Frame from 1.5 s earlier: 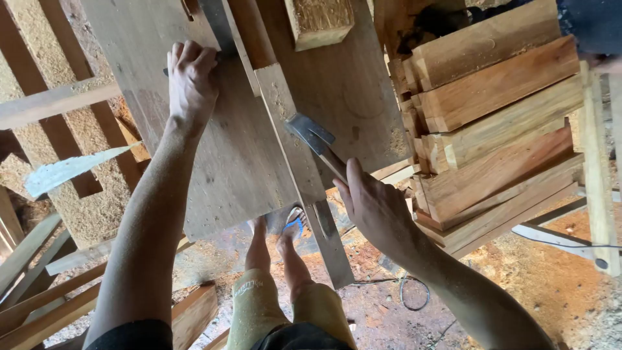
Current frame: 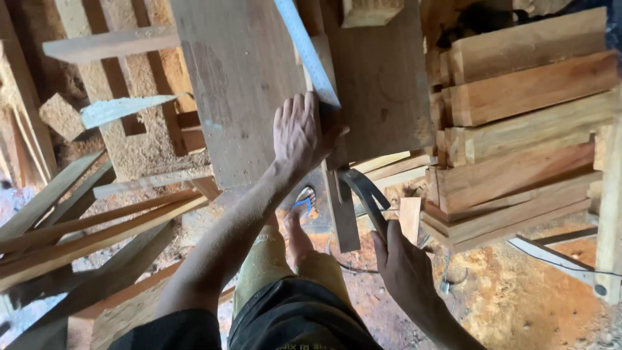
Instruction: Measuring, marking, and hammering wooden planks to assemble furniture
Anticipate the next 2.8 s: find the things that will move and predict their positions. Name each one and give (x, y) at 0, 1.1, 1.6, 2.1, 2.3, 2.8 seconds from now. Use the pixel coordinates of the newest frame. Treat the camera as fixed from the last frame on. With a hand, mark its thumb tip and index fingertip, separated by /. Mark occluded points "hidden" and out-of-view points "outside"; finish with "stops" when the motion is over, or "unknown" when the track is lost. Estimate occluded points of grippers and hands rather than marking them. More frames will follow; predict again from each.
claw hammer with wooden handle: (371, 206) (412, 200) (399, 188) (378, 205) (362, 208) (358, 155)
metal try square: (307, 56) outside outside outside stops
left hand: (348, 127)/(314, 109) (224, 43)/(231, 36) (265, 35)/(268, 33) (260, 40)/(264, 36) (261, 38)/(264, 37) (262, 34)/(264, 36)
right hand: (372, 236)/(386, 243) (401, 234)/(411, 231) (388, 224)/(399, 231) (374, 236)/(387, 237) (365, 240)/(380, 240) (360, 186)/(377, 194)

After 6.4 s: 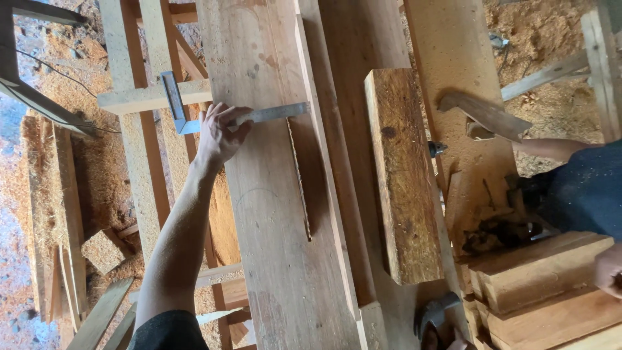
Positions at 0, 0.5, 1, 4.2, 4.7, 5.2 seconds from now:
claw hammer with wooden handle: hidden (440, 325) outside outside outside (350, 39)
metal try square: (228, 120) (276, 186) outside hidden (412, 304) (412, 304)
left hand: (251, 122)/(251, 112) (311, 197)/(309, 209) outside unknown

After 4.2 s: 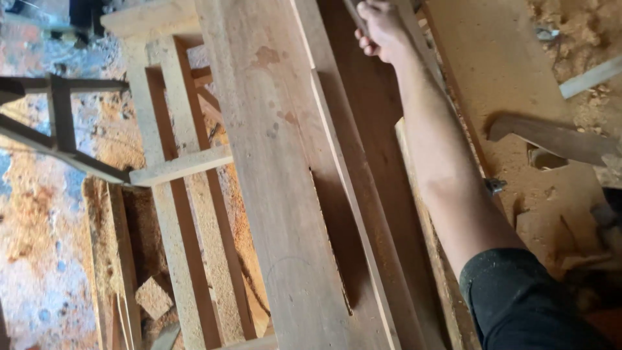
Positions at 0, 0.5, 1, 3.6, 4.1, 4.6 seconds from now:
claw hammer with wooden handle: (354, 12) (409, 49) (394, 112) hidden hidden outside
metal try square: hidden outside outside (256, 196) (256, 195) (241, 196)
right hand: (361, 12)/(362, 3) (411, 104)/(425, 93) (402, 141)/(406, 151) unknown

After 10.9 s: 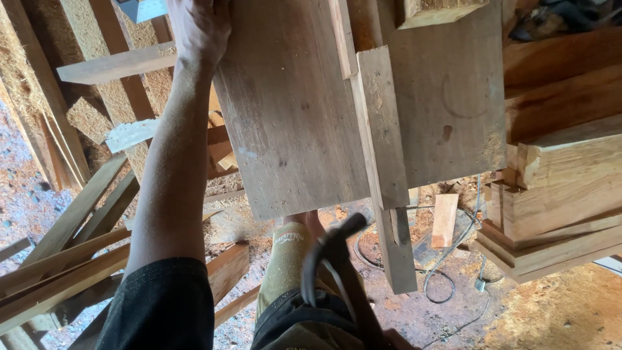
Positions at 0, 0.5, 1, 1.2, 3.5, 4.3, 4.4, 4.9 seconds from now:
claw hammer with wooden handle: hidden (505, 309) (443, 257) (489, 221) hidden (468, 131) (465, 131) (475, 101)
metal try square: hidden hidden outside (185, 2) outside outside outside outside

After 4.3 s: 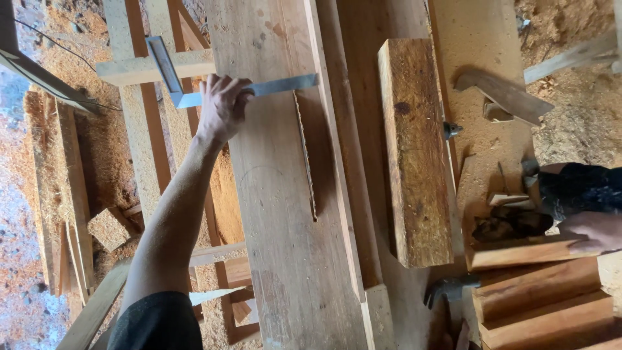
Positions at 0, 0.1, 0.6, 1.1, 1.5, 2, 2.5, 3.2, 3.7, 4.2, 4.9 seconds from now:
claw hammer with wooden handle: (453, 297) (450, 297) (456, 299) (465, 328) outside outside outside hidden hidden (427, 254) (382, 237)
metal try square: (225, 93) (223, 82) (344, 233) (352, 208) (350, 202) (347, 201) (348, 195) (293, 75) (315, 28) (316, 35) (312, 40)
left hand: (247, 88)/(249, 85) (232, 81)/(234, 84) (341, 247)/(342, 253) (314, 241)/(319, 236) (314, 238)/(321, 236) (310, 239)/(317, 240) (313, 237)/(318, 236) (264, 115)/(269, 117) (291, 75)/(293, 71) (288, 77)/(291, 73) (284, 75)/(289, 72)
right hand: (563, 254)/(557, 241) (574, 257)/(563, 240) (448, 335)/(467, 320) outside outside outside outside unknown

